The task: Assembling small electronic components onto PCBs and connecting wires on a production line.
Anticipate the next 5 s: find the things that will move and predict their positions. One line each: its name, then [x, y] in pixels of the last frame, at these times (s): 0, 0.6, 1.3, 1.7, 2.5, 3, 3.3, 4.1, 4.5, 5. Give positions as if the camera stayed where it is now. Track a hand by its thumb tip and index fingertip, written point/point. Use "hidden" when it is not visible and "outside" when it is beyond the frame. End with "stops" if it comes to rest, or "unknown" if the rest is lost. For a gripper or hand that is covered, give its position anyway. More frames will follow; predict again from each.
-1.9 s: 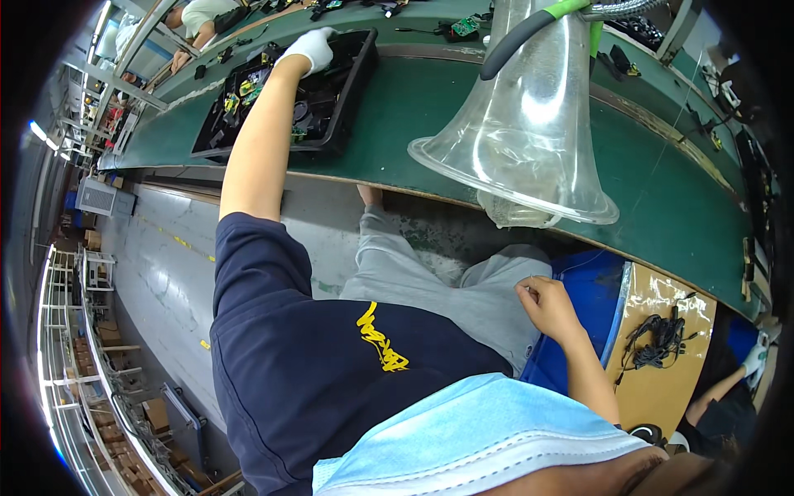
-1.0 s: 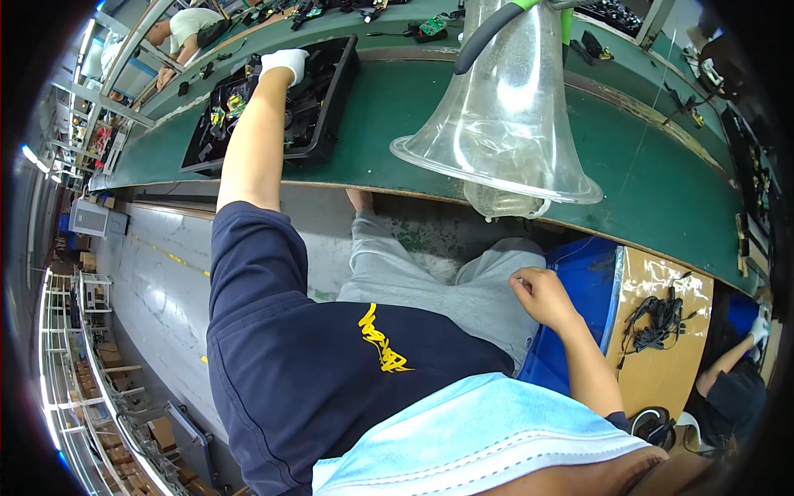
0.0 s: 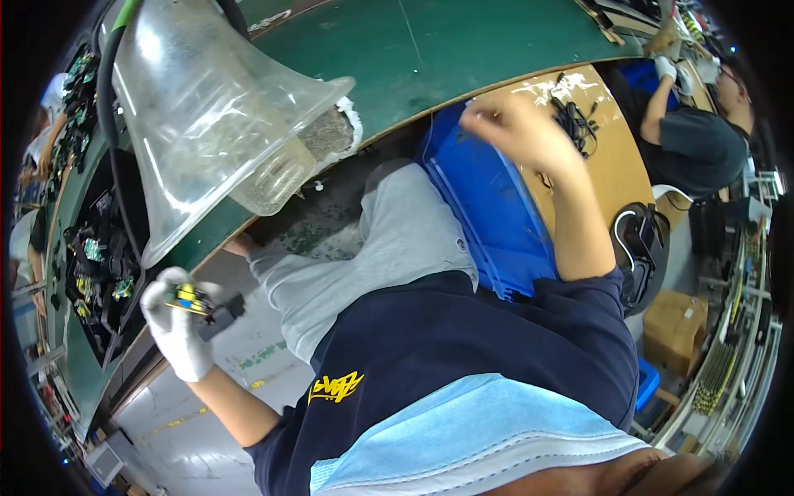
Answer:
circuit board with black adapter case: [202, 305] [299, 270] [369, 285] [326, 275] [398, 277] [358, 254] [357, 253] stops
bundled black cable: hidden [557, 125] [522, 74] [384, 250] [382, 212] [409, 269] [409, 287] [407, 294] [409, 288] [402, 288]
thin solder wire: hidden hidden [567, 159] [406, 194] [403, 173] [414, 184] [405, 189] [397, 189] stops
left hand: [183, 304]/[164, 282] [281, 269]/[283, 244] [359, 280]/[375, 238] [302, 255]/[319, 234] [409, 287]/[406, 245] [361, 262]/[328, 228] [359, 259]/[328, 226] [360, 263]/[330, 228] [356, 263]/[327, 230] [360, 267]/[331, 235]
right hand: [471, 123]/[470, 118] [549, 99]/[559, 102] [587, 92]/[588, 92] [435, 251]/[439, 241] [384, 223]/[386, 219] [393, 222]/[402, 253] [391, 219]/[403, 261] [389, 211]/[405, 250] [381, 216]/[392, 253] [385, 214]/[388, 252]

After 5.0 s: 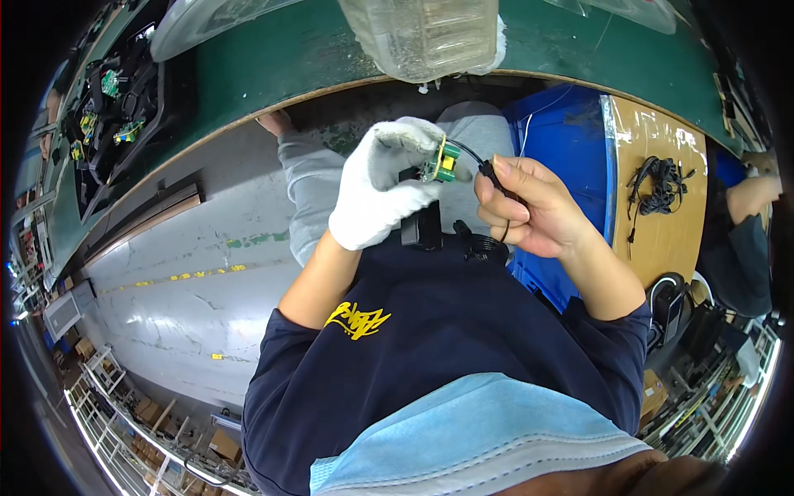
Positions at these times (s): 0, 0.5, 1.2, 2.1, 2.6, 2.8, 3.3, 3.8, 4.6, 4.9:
circuit board with black adapter case: [438, 177] [440, 172] [436, 113] [435, 116] [431, 116] [430, 117] [428, 121] [424, 116] [431, 115] [431, 116]
bundled black cable: [481, 246] [468, 223] hidden hidden hidden hidden hidden hidden hidden hidden
thin solder wire: [526, 134] [509, 125] [496, 98] [474, 95] [469, 96] [469, 99] [484, 105] [474, 101] stops
left hand: [440, 198]/[422, 146] [443, 164]/[452, 131] [452, 119]/[445, 87] [448, 122]/[438, 86] [449, 120]/[437, 85] unknown
right hand: [501, 155]/[484, 198] [485, 150]/[484, 173] [522, 127]/[519, 117] [494, 124]/[493, 114] [494, 118]/[492, 109] [493, 121]/[491, 108] [503, 131]/[498, 119] [502, 125]/[505, 123] [492, 121]/[495, 119] [488, 118]/[491, 117]

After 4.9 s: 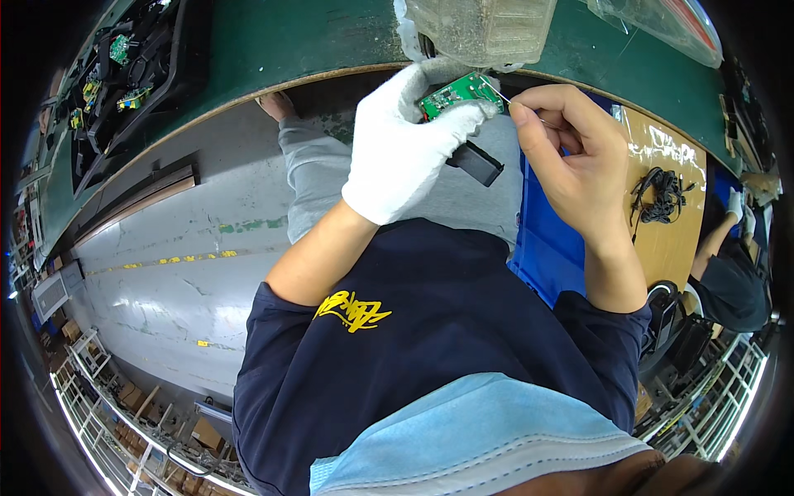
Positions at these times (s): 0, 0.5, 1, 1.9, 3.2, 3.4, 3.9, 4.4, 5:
circuit board with black adapter case: [462, 105] [436, 117] [341, 154] hidden hidden hidden hidden hidden hidden
thin solder wire: [501, 95] [549, 130] hidden hidden hidden hidden hidden hidden [695, 157]
circuit board with black adapter case: hidden hidden hidden hidden hidden hidden [261, 106] [455, 153] [419, 169]
left hand: [480, 112]/[469, 76] [450, 122]/[445, 82] [364, 158]/[355, 111] unknown
right hand: [518, 114]/[521, 113] [550, 126]/[546, 116] [481, 151]/[476, 161] [490, 145]/[491, 148] [493, 140]/[495, 141] [488, 143]/[489, 143] [470, 185]/[445, 159] [475, 157]/[475, 147] [689, 161]/[693, 163]

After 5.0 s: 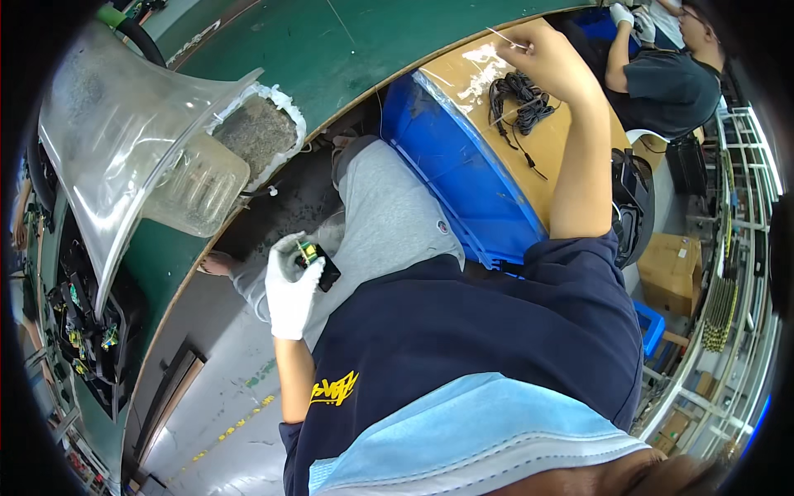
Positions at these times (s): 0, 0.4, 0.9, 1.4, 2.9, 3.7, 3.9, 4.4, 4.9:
thin solder wire: [506, 38] [512, 93] hidden hidden hidden [304, 226] [302, 196] [303, 222] hidden
circuit board with black adapter case: [315, 259] [322, 255] [322, 258] hidden [330, 257] [322, 272] [318, 263] [340, 274] [306, 254]
bundled black cable: [527, 109] [516, 112] [530, 94] [558, 27] [552, 44] [326, 236] [332, 240] [361, 253] [300, 221]
small black cable bundle: hidden hidden hidden hidden [519, 25] [539, 21] [539, 21] [539, 21] hidden
right hand: [503, 48]/[511, 44] [521, 111]/[523, 107] [534, 83]/[533, 76] [600, 12]/[595, 20] [545, 43]/[539, 31] [328, 254]/[332, 234] [326, 238]/[308, 212] [327, 248]/[313, 250] [335, 230]/[340, 212]

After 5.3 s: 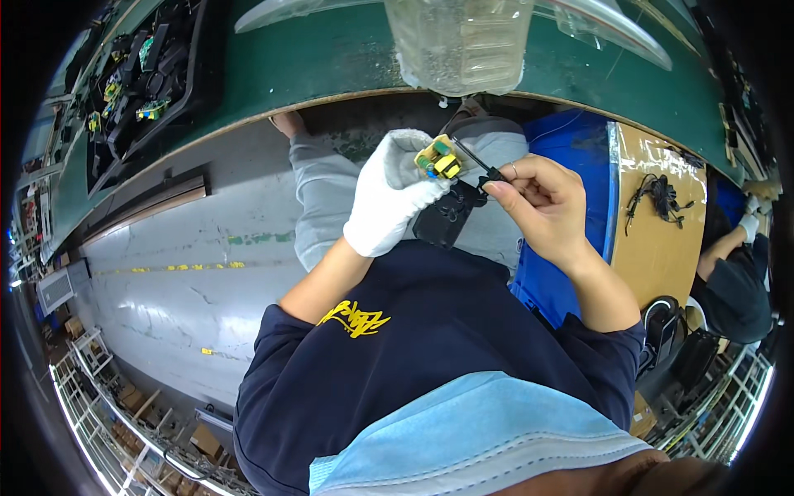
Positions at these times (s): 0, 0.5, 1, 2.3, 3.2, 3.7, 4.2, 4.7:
thin solder wire: hidden hidden [490, 190] [504, 129] [499, 117] [494, 119] [490, 108] [531, 184]
circuit board with black adapter case: [443, 180] [442, 183] [444, 181] [457, 124] [459, 124] [457, 128] [457, 128] [437, 167]
bundled black cable: [469, 193] [486, 188] [490, 178] [480, 154] [471, 153] [471, 152] hidden hidden
left hand: [447, 187]/[427, 143] [447, 193]/[431, 146] [449, 198]/[432, 150] [473, 131]/[470, 104] [478, 127]/[468, 98] [474, 131]/[467, 98] [475, 134]/[467, 99] [446, 176]/[467, 142]
right hand: [489, 189]/[499, 180] [485, 189]/[497, 181] [493, 181]/[503, 176] [525, 148]/[525, 138] [517, 131]/[522, 129] [514, 134]/[514, 125] [511, 126]/[508, 118] [523, 190]/[523, 187]

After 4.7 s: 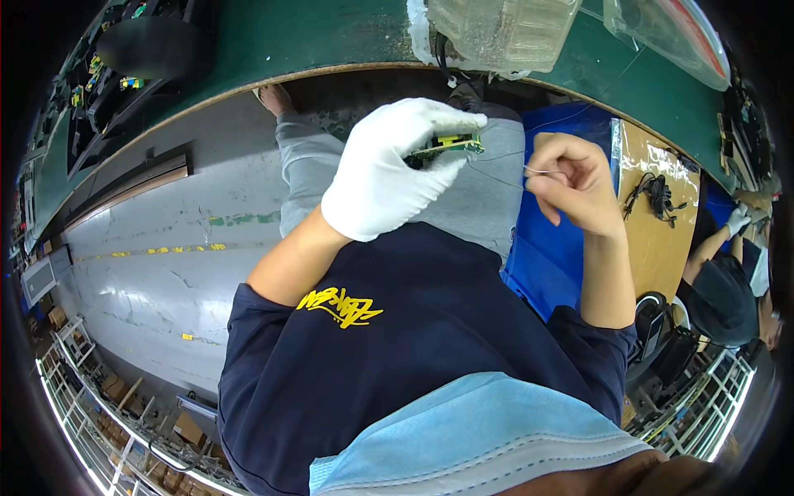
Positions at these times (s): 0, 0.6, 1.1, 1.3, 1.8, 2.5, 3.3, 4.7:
circuit board with black adapter case: [447, 146] [373, 192] [136, 158] hidden hidden hidden hidden hidden
bundled black cable: hidden [441, 166] [249, 80] outside hidden hidden hidden hidden
left hand: [455, 156]/[483, 122] [395, 209]/[413, 160] [57, 174]/[94, 58] unknown
right hand: [533, 177]/[533, 173] [495, 154]/[462, 159] [461, 187]/[449, 178] [450, 201]/[442, 213] [463, 174]/[453, 194] [482, 160]/[473, 210] [600, 220]/[574, 234] [469, 193]/[456, 203]

